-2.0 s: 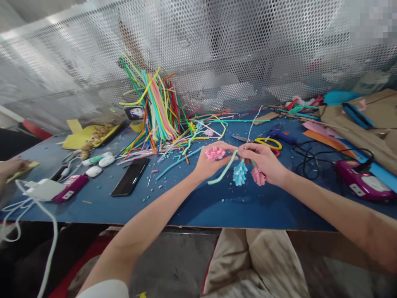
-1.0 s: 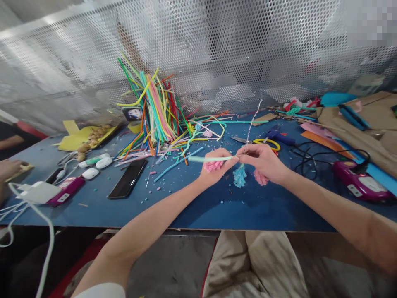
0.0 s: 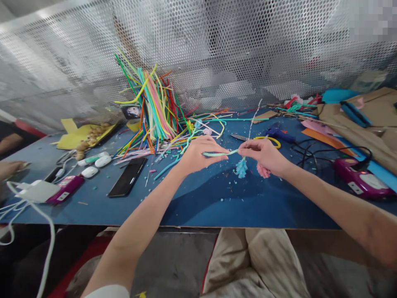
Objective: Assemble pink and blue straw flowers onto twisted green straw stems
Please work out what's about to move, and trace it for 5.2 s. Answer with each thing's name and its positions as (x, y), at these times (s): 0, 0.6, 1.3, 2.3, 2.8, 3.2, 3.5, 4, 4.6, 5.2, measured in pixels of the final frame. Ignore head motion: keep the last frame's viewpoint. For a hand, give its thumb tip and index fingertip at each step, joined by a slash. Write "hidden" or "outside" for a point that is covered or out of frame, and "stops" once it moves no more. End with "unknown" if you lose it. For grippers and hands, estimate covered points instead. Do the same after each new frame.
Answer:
pink and blue pipe-cleaner flower sprig with green stem: (243, 156) (244, 155) (246, 148) (244, 153) (241, 153) (238, 157) (238, 157) (237, 155) (237, 151) (236, 149)
left hand: (227, 160)/(230, 155) (231, 156)/(230, 158) (234, 159)/(237, 154) (228, 152)/(229, 153) (228, 152)/(233, 145) (234, 155)/(237, 148) (236, 153)/(235, 152) (236, 150)/(235, 151) stops
right hand: (239, 152)/(240, 155) (244, 149)/(246, 152) (248, 143)/(246, 146) (246, 146)/(246, 150) (241, 148)/(243, 152) (238, 152)/(239, 155) (238, 152)/(240, 157) (239, 152)/(239, 154) (240, 152)/(240, 146) (241, 155)/(235, 146)

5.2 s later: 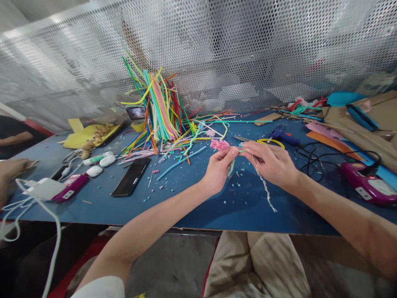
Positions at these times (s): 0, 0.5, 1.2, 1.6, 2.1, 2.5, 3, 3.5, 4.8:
pink and blue pipe-cleaner flower sprig with green stem: (240, 151) (241, 152) (242, 154) (245, 156) (251, 151) (248, 156) (242, 161) (237, 164) (244, 160)
left hand: (238, 150)/(239, 154) (240, 152)/(239, 155) (241, 154)/(241, 153) (244, 156)/(241, 153) (237, 154)/(224, 133) (237, 161)/(235, 143) (238, 161)/(234, 157) (237, 157)/(231, 165) (241, 157)/(238, 155)
right hand: (245, 157)/(239, 148) (247, 155)/(240, 149) (245, 153)/(239, 151) (244, 151)/(241, 153) (251, 140)/(251, 146) (246, 148)/(244, 151) (241, 155)/(239, 159) (240, 165)/(238, 167) (243, 155)/(245, 158)

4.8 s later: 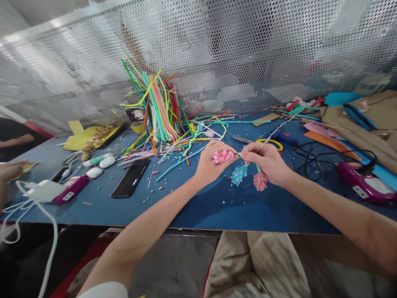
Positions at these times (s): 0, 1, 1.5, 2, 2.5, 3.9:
pink and blue pipe-cleaner flower sprig with green stem: (242, 161) (242, 153) (244, 162) (246, 155) (242, 160) (250, 152)
left hand: (239, 158)/(236, 155) (232, 162)/(234, 162) (231, 153)/(233, 152) (242, 161)/(244, 161) (228, 151)/(233, 151) (238, 165)/(240, 165)
right hand: (241, 155)/(244, 158) (246, 150)/(243, 153) (244, 160)/(243, 162) (248, 145)/(247, 148) (245, 157)/(244, 159) (250, 143)/(250, 146)

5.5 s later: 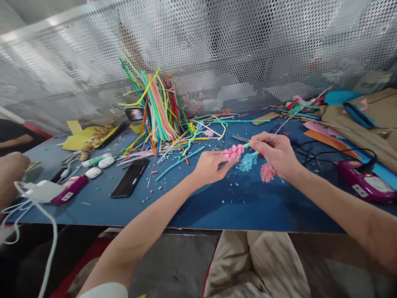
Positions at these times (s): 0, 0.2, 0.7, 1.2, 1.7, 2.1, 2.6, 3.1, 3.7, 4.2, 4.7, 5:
pink and blue pipe-cleaner flower sprig with green stem: (249, 154) (249, 154) (249, 151) (244, 153) (246, 156) (215, 139) (223, 139) (224, 140) (227, 141) (223, 142) (220, 141) (208, 135)
left hand: (236, 162)/(235, 162) (240, 167)/(239, 168) (231, 156)/(225, 138) (233, 153)/(237, 148) (233, 151)/(234, 151) (227, 141)/(228, 146) (233, 147)/(232, 149) (233, 148)/(233, 152) (234, 149)/(234, 152) (231, 150)/(227, 150) (224, 144)/(220, 144) (215, 137)/(212, 137)
right hand: (251, 145)/(251, 147) (250, 143)/(249, 147) (249, 143)/(249, 145) (243, 148)/(242, 151) (245, 149)/(241, 155) (240, 152)/(235, 151) (243, 150)/(243, 154) (244, 149)/(243, 152) (246, 146)/(245, 148) (262, 142)/(259, 139) unknown

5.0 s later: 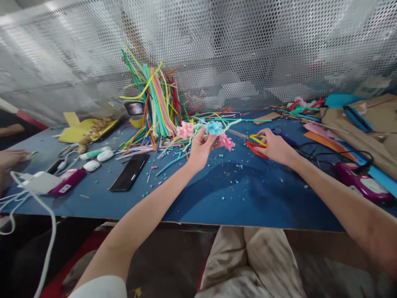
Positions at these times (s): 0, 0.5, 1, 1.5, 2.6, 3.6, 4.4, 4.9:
pink and blue pipe-cleaner flower sprig with green stem: (211, 132) (201, 131) (213, 125) (217, 125) (218, 150) (232, 142) (235, 151) (235, 155)
scissors with yellow and red handles: (254, 142) (251, 150) (246, 156) (247, 156) (258, 144) (261, 141) stops
left hand: (218, 134)/(214, 134) (215, 129)/(211, 136) (221, 136)/(217, 141) (223, 138)/(219, 142) (228, 143)/(224, 144) (221, 141)/(220, 133) (237, 155)/(237, 150) (234, 154)/(238, 149)
right hand: (254, 149)/(257, 139) (246, 163)/(255, 156) (242, 168)/(251, 164) (240, 168)/(251, 162) (256, 142)/(257, 138) (250, 145)/(248, 140) (246, 154)/(239, 150) (243, 152)/(240, 149)

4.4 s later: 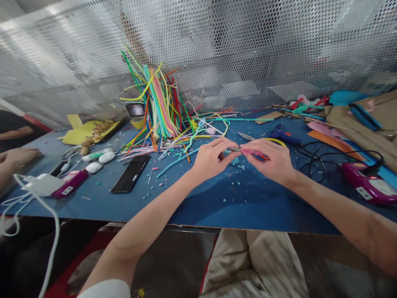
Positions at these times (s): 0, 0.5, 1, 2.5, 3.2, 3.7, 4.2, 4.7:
pink and blue pipe-cleaner flower sprig with green stem: (236, 151) (236, 156) (233, 146) (253, 153) (249, 157) (247, 159) stops
left hand: (238, 156)/(239, 150) (235, 155)/(240, 150) (224, 138)/(226, 136) (231, 157)/(231, 137) (232, 155)/(237, 151) (237, 154)/(239, 155) stops
right hand: (247, 154)/(240, 150) (244, 153)/(241, 150) (267, 132)/(248, 141) (248, 143)/(255, 152) (244, 148)/(250, 158) (245, 151)/(254, 165) (245, 153)/(255, 166) (244, 154)/(254, 167)

